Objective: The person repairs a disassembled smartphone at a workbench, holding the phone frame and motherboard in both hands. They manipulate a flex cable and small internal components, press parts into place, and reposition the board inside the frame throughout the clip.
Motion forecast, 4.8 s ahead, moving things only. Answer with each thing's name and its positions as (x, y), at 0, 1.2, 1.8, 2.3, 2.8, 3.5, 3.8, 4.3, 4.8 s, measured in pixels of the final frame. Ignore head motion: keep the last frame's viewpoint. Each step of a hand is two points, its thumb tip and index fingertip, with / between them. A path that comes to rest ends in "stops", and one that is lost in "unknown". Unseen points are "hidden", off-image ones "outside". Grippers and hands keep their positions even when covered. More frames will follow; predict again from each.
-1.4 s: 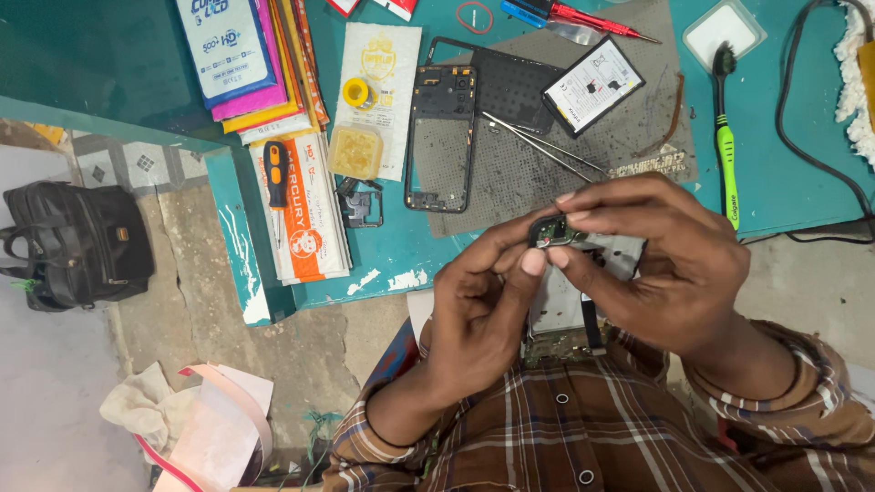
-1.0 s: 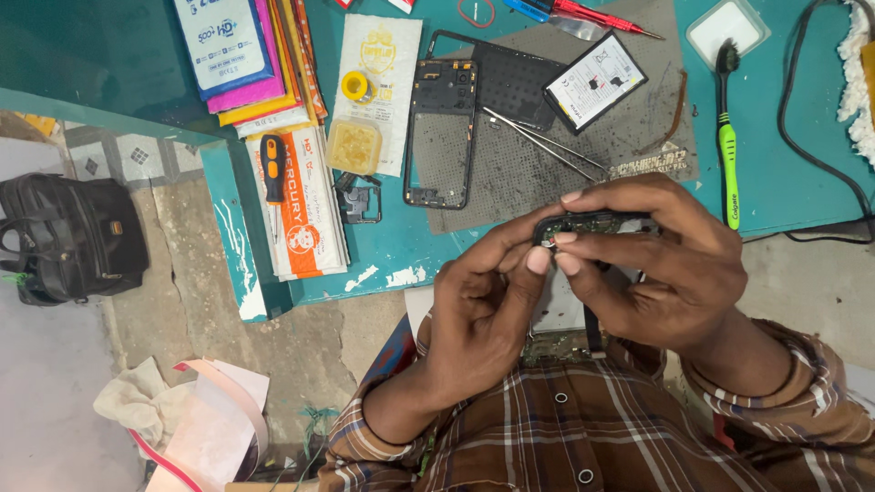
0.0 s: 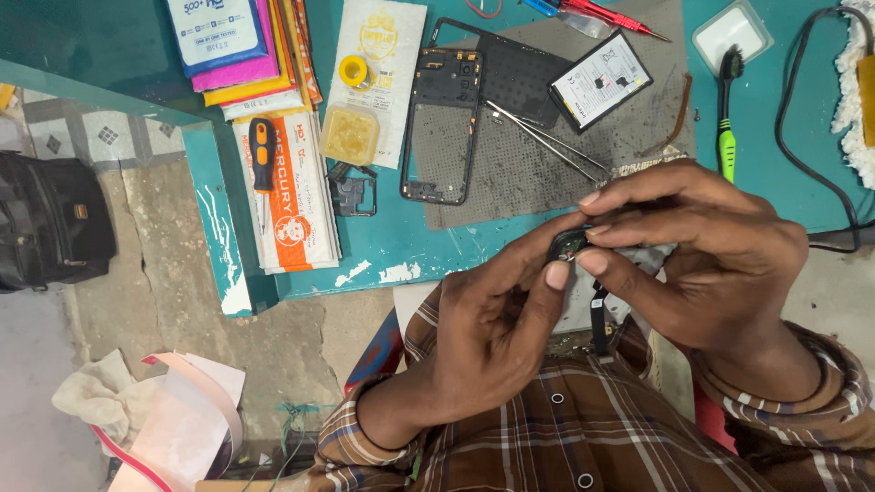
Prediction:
phone chassis with circuit boards and flex cable: (588, 290) (589, 272) (596, 277) (607, 282) (604, 285) (616, 282) (613, 285) stops
left hand: (562, 269)/(578, 214) (568, 266)/(579, 215) (579, 265)/(590, 212) (586, 268)/(597, 222) (590, 274)/(602, 231) (603, 290)/(610, 239) (598, 290)/(610, 239) (591, 289)/(605, 242) (593, 290)/(606, 244)
right hand: (579, 253)/(600, 230) (580, 257)/(595, 248) (582, 257)/(604, 247) (612, 255)/(630, 240) (595, 277)/(606, 262) (638, 270)/(678, 218) (632, 275)/(674, 222) (624, 276)/(659, 221) (627, 273)/(657, 226)

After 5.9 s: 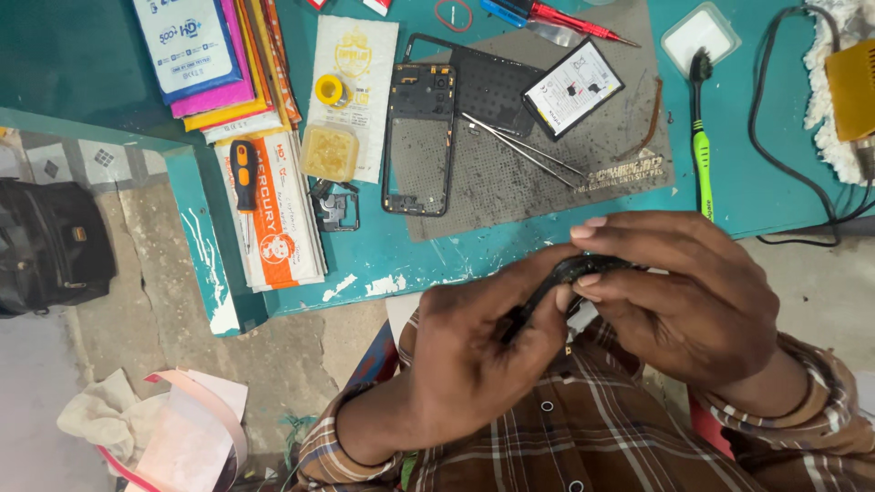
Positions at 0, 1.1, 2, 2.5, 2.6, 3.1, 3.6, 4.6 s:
phone chassis with circuit boards and flex cable: (571, 280) (565, 289) (575, 302) (575, 303) (576, 303) (569, 301) (562, 290) (562, 282)
left hand: (563, 296)/(572, 244) (565, 306)/(575, 253) (570, 319)/(579, 270) (572, 323)/(584, 269) (572, 325)/(583, 272) (566, 317)/(574, 269) (558, 307)/(563, 261) (562, 294)/(568, 237)
right hand: (577, 286)/(592, 275) (572, 289)/(594, 282) (603, 299)/(646, 240) (605, 297)/(656, 238) (608, 298)/(657, 241) (604, 298)/(656, 235) (596, 303)/(633, 254) (564, 281)/(592, 272)

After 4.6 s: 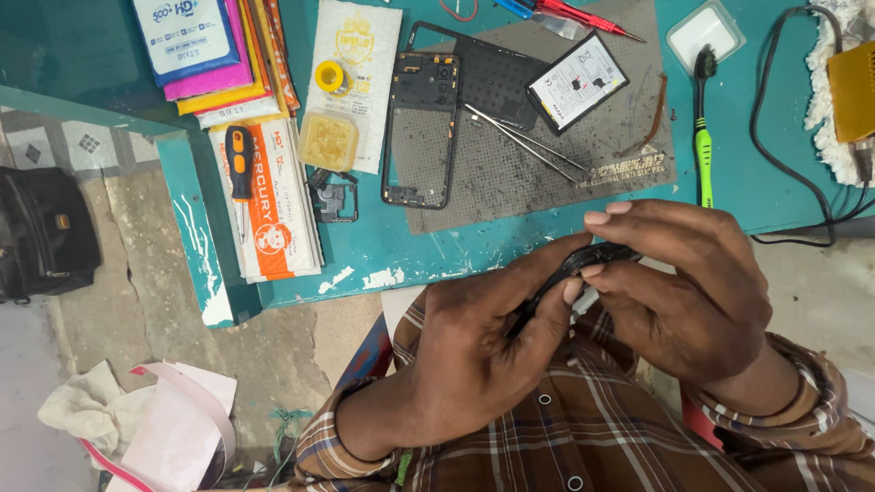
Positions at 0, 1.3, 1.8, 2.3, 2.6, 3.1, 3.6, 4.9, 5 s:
phone chassis with circuit boards and flex cable: (571, 276) (575, 281) (571, 287) (582, 313) (579, 326) (576, 327) (576, 328) (600, 284) (598, 285)
left hand: (572, 288)/(579, 230) (569, 290)/(578, 249) (570, 295)/(580, 250) (561, 272)/(578, 233) (557, 269)/(581, 242) (554, 268)/(574, 239) (553, 269)/(568, 242) (545, 265)/(541, 261) (543, 265)/(542, 261)
right hand: (571, 274)/(601, 266) (581, 286)/(602, 273) (598, 288)/(646, 256) (593, 260)/(620, 217) (617, 275)/(629, 248) (610, 280)/(626, 260) (610, 282)/(628, 261) (619, 321)/(644, 273) (616, 320)/(638, 274)

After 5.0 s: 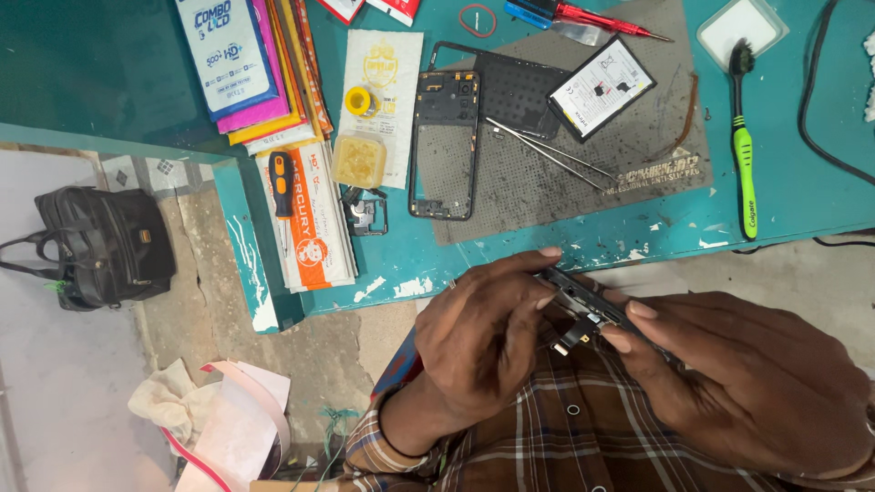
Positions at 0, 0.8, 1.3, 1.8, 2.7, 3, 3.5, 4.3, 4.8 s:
phone chassis with circuit boards and flex cable: (593, 309) (591, 316) (592, 315) (616, 302) (624, 307) (603, 308) (605, 300) (590, 284) (599, 296)
left hand: (536, 288)/(532, 284) (543, 292)/(529, 282) (552, 296)/(550, 270) (562, 297)/(557, 265) (574, 314)/(572, 280) (570, 280)/(577, 260) (585, 289)/(593, 257) (585, 302)/(581, 263) (592, 322)/(590, 270)
right hand: (618, 343)/(635, 297) (621, 356)/(630, 299) (634, 360)/(639, 306) (636, 304)/(654, 257) (599, 304)/(622, 264) (614, 278)/(628, 246) (607, 285)/(611, 279) (593, 295)/(619, 282) (604, 300)/(627, 283)

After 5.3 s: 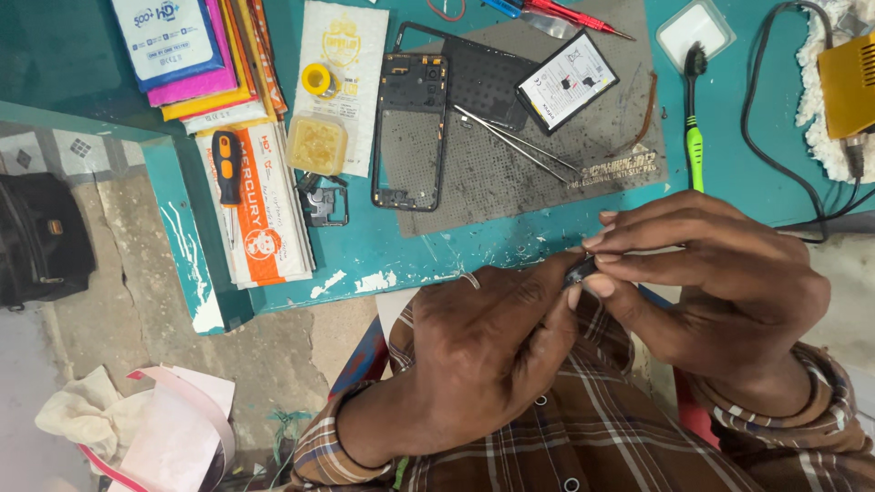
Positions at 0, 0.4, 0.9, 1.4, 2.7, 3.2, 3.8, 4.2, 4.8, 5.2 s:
phone chassis with circuit boards and flex cable: (580, 271) (579, 269) (578, 271) (577, 273) (575, 280) (574, 280) (568, 280) (563, 278) (572, 265) (575, 270)
left hand: (570, 302)/(564, 253) (566, 299)/(564, 254) (566, 303)/(563, 259) (560, 304)/(562, 259) (559, 315)/(560, 263) (560, 315)/(559, 266) (551, 306)/(555, 263) (549, 303)/(553, 260) (555, 298)/(554, 246) (558, 301)/(562, 251)
right hand: (586, 272)/(608, 260) (590, 274)/(605, 263) (595, 280)/(610, 269) (595, 284)/(605, 267) (590, 290)/(603, 272) (586, 290)/(603, 273) (586, 294)/(596, 275) (581, 290)/(590, 269) (572, 263)/(594, 266) (572, 274)/(595, 272)

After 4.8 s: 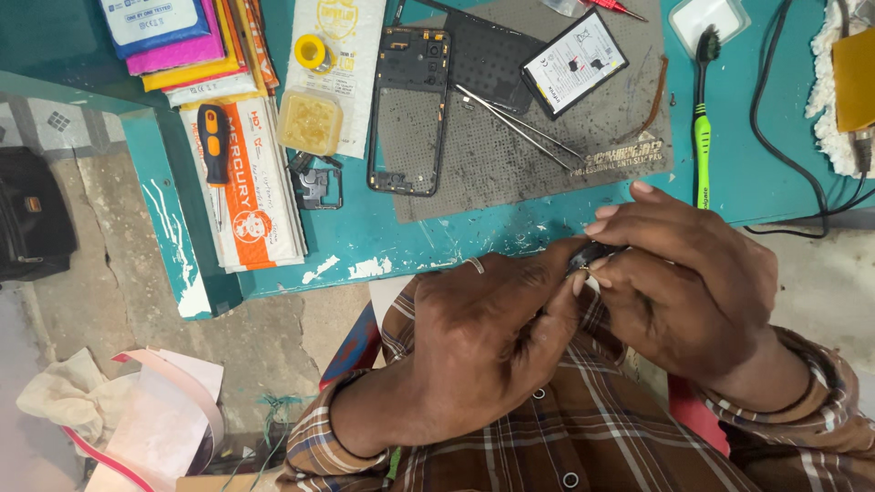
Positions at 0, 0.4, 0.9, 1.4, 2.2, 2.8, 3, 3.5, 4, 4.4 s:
phone chassis with circuit boards and flex cable: (588, 257) (592, 262) (594, 264) (589, 271) (591, 277) stops
left hand: (570, 292)/(572, 237) (574, 296)/(581, 242) (581, 295)/(583, 248) (581, 295)/(586, 253) (579, 301)/(588, 254) stops
right hand: (587, 254)/(611, 258) (587, 267)/(612, 265) (593, 275)/(616, 262) (602, 278)/(617, 257) (608, 283)/(620, 268) (611, 288)/(626, 268) (607, 291)/(625, 271) (611, 288)/(627, 270) (616, 297)/(628, 279) (612, 297)/(625, 277)

